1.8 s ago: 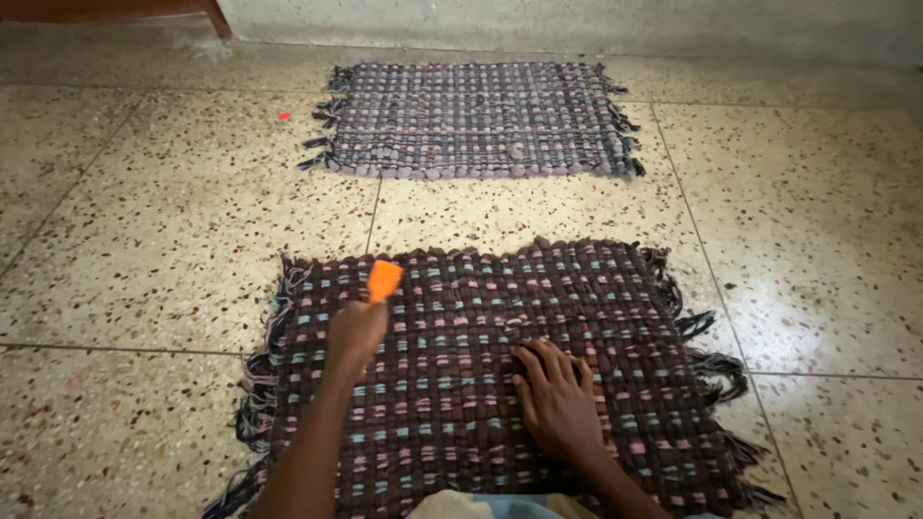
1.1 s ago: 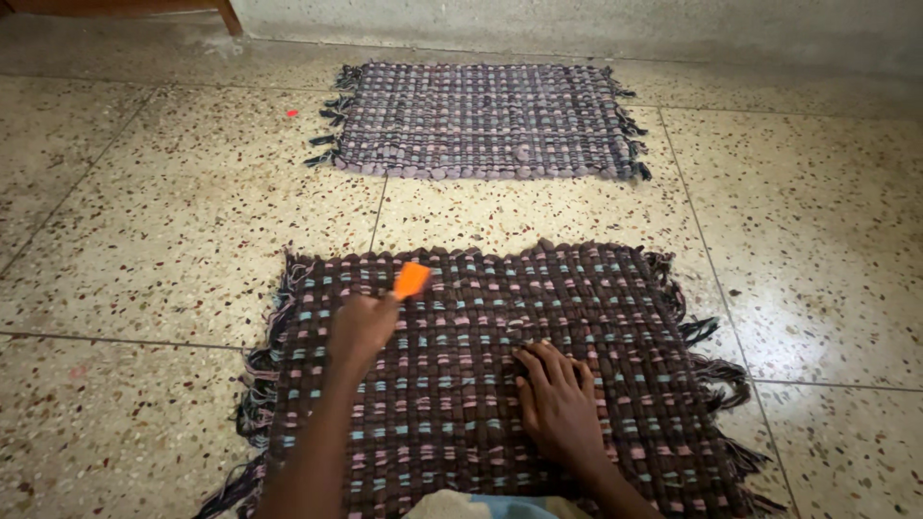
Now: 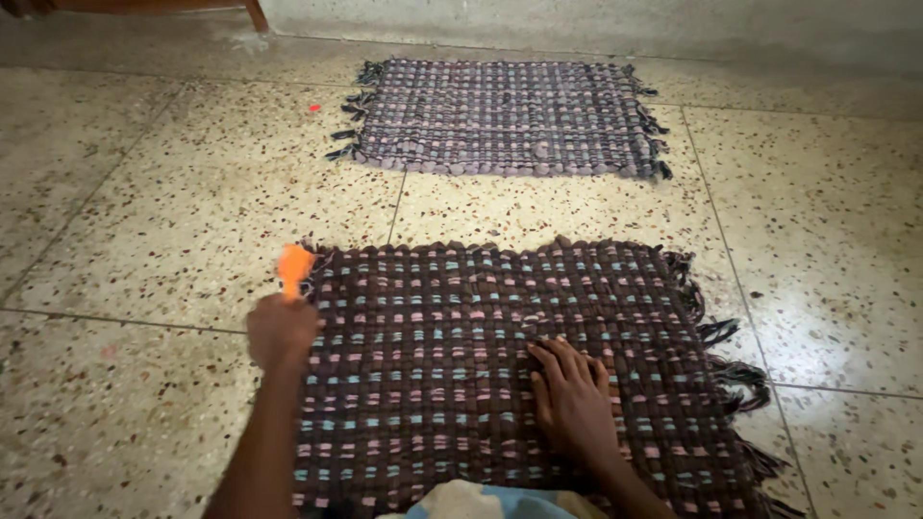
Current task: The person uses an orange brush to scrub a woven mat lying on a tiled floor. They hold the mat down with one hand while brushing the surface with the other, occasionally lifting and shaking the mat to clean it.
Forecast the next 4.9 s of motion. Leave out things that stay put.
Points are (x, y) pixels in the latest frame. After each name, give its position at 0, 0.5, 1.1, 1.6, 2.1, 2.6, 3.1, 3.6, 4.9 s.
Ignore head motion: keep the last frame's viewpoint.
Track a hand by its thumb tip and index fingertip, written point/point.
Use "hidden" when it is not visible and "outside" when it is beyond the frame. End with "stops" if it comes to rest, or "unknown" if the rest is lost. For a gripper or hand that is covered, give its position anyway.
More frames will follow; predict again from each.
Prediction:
orange scrub brush: (293, 278) (363, 313) (338, 305) (334, 285) (312, 285) (362, 292) (251, 307) (480, 301) (456, 294)
left hand: (308, 304)/(300, 316) (348, 322)/(329, 343) (324, 319)/(313, 334) (326, 303)/(325, 314) (306, 308)/(302, 310) (346, 307)/(343, 324) (251, 325)/(252, 338) (466, 316)/(463, 333) (442, 305)/(432, 323)
right hand: (536, 378)/(535, 348) (534, 379)/(535, 349) (536, 379)/(537, 349) (535, 377)/(536, 347) (536, 378)/(536, 348) (533, 377)/(534, 347) (527, 346)/(548, 322) (520, 346)/(536, 308) (523, 346)/(544, 300)

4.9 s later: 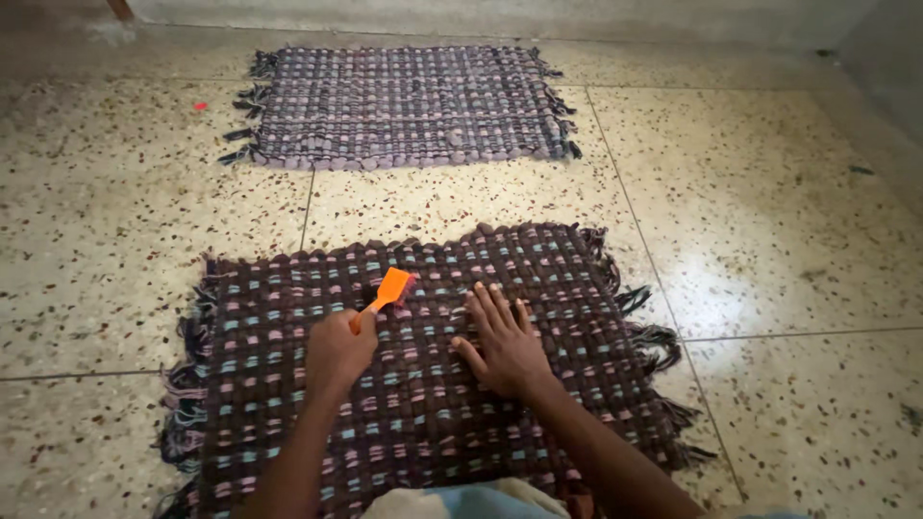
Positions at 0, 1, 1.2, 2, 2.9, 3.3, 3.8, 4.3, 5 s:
orange scrub brush: (384, 298) (363, 289) (412, 303) (428, 298) (409, 282) (419, 291) (340, 271) (361, 290) (326, 292)
left hand: (369, 312)/(361, 332) (357, 310)/(353, 324) (398, 320)/(390, 337) (415, 314)/(403, 335) (398, 299)/(392, 321) (410, 308)/(394, 335) (336, 285)/(333, 315) (346, 308)/(344, 340) (317, 308)/(312, 331)
right hand: (458, 342)/(475, 293) (462, 341)/(483, 289) (462, 340)/(485, 290) (449, 315)/(461, 300) (455, 315)/(470, 304) (455, 312)/(471, 310) (452, 311)/(469, 309) (456, 313)/(474, 320) (453, 315)/(471, 311)

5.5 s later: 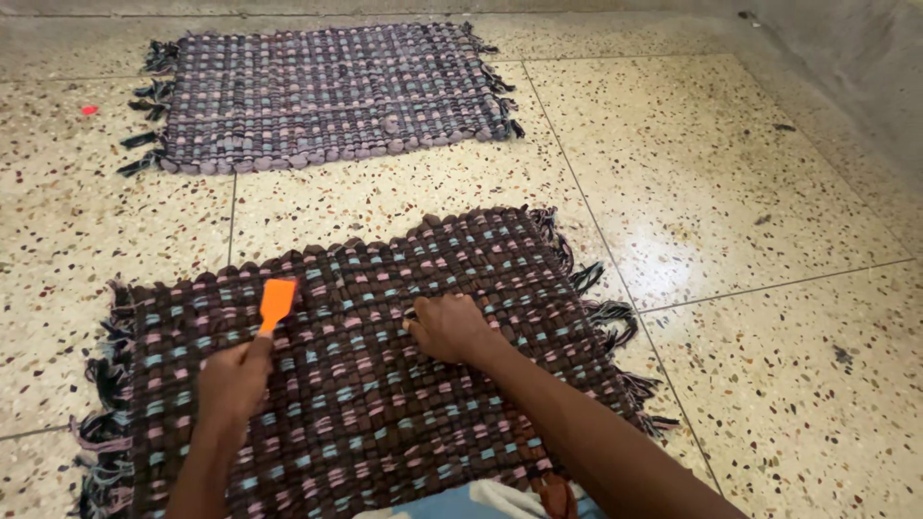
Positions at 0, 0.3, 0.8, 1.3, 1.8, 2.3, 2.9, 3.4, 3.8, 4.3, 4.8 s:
orange scrub brush: (273, 314) (156, 353) (286, 303) (140, 347) (381, 323) (414, 322) (386, 318) (496, 244) (367, 333) (516, 248) (425, 305)
left hand: (265, 337)/(270, 371) (159, 372)/(169, 395) (272, 326)/(276, 363) (147, 361)/(165, 378) (382, 331)/(402, 349) (412, 353)/(401, 355) (358, 366)/(320, 341) (354, 373)/(318, 345) stops
right hand: (408, 326)/(428, 315) (408, 325)/(427, 315) (410, 325)/(430, 320) (408, 325)/(427, 316) (403, 299)/(424, 330) (409, 323)/(429, 334) (394, 328)/(405, 327) (494, 252)/(510, 253) (379, 340)/(392, 344) (521, 255)/(524, 263) (436, 312)/(444, 322)

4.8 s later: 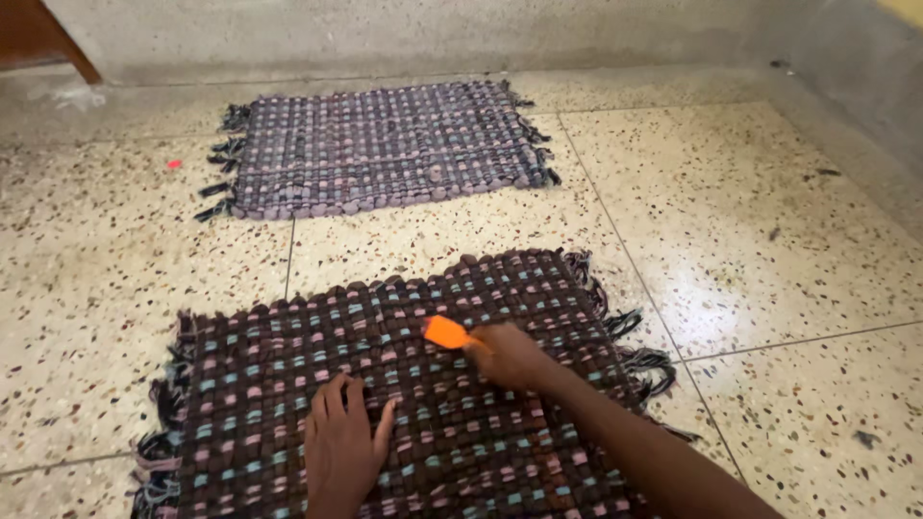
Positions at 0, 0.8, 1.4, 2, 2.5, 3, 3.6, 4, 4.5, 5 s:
orange scrub brush: (460, 339) (454, 410) (453, 408) (439, 409) (469, 383) (528, 344) (503, 368) (471, 363) (438, 402) (513, 334)
dark brown woven mat: (411, 399) (411, 399) (407, 395) (434, 341) (452, 327) (500, 347) (492, 347) (449, 357) (400, 364) (409, 369)
left hand: (390, 405)/(357, 381) (381, 410)/(352, 387) (382, 415)/(352, 393) (355, 434)/(307, 382) (378, 417)/(337, 381) (530, 466)/(495, 465) (433, 404)/(411, 364) (470, 445)/(431, 420) (328, 381)/(314, 370) (348, 414)/(323, 430)
right hand: (470, 346)/(478, 356) (466, 425)/(462, 409) (455, 425)/(452, 396) (434, 435)/(452, 395) (470, 402)/(455, 344) (524, 343)/(514, 322) (509, 373)/(505, 322) (476, 361)/(449, 329) (436, 415)/(424, 378) (498, 362)/(495, 312)

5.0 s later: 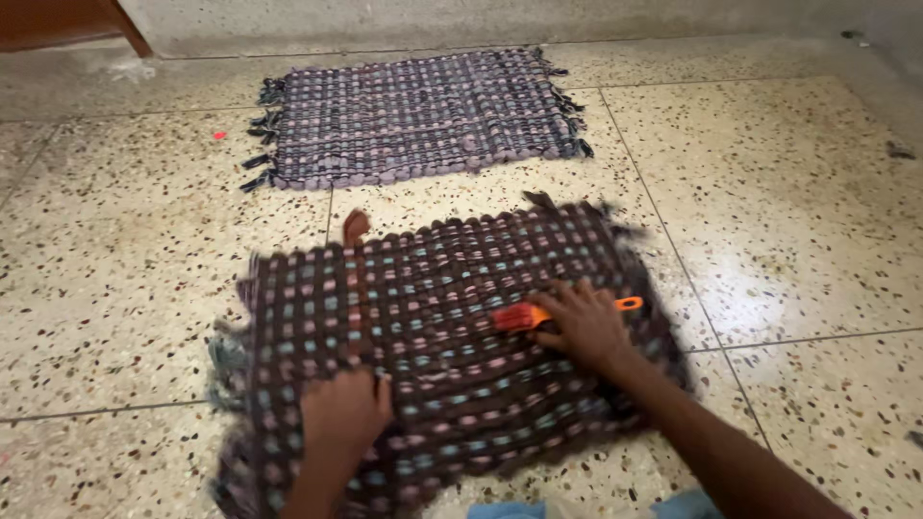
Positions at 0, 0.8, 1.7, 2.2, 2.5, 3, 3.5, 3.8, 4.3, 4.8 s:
orange scrub brush: (548, 313) (583, 323) (507, 295) (546, 340) (512, 347) (592, 387) (490, 405) (605, 405) (577, 393) (684, 395)
left hand: (387, 379)/(364, 393) (406, 400)/(380, 398) (417, 401)/(383, 379) (404, 391)/(368, 371) (400, 389)/(368, 372) (378, 395)/(366, 375) stops
right hand: (532, 340)/(531, 290) (574, 333)/(573, 299) (519, 307)/(517, 322) (562, 344)/(567, 359) (526, 358)/(521, 366) (609, 386)/(623, 408) (509, 402)/(526, 422) (620, 405)/(651, 415) (593, 389)/(623, 412) (698, 394)/(740, 405)

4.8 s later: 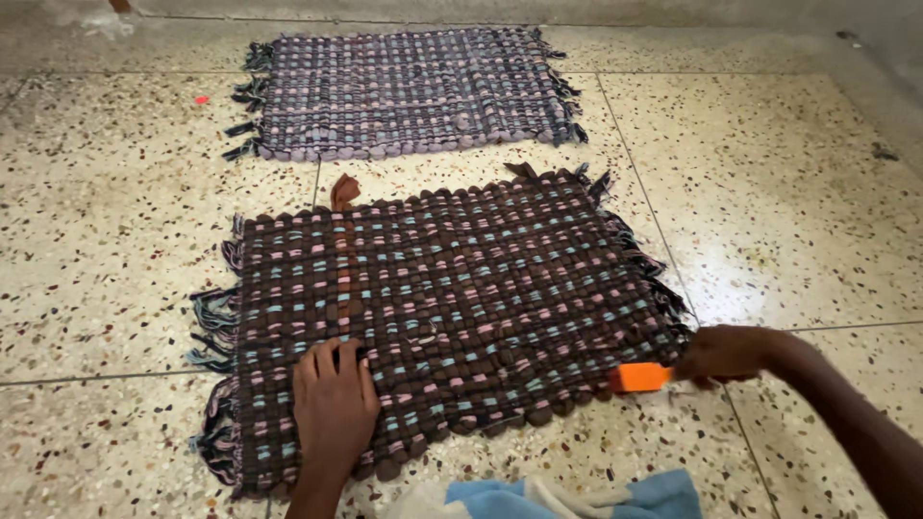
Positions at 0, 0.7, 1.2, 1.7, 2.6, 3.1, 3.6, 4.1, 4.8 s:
orange scrub brush: (660, 375) (582, 399) (549, 348) (506, 367) (437, 409) (477, 369) (467, 372) (496, 358) (509, 356)
left hand: (362, 364)/(352, 345) (365, 365)/(353, 344) (370, 368)/(349, 349) (366, 367)/(348, 348) (362, 367)/(347, 351) (365, 367)/(351, 350) (364, 368)/(351, 352) (370, 367)/(352, 351) (383, 365)/(349, 348)
right hand: (674, 374)/(713, 385) (592, 403)/(616, 409) (563, 369)/(569, 379) (521, 388)/(525, 405) (474, 430)/(470, 454) (491, 413)/(476, 420) (495, 406)/(479, 429) (513, 393)/(498, 413) (521, 393)/(504, 408)

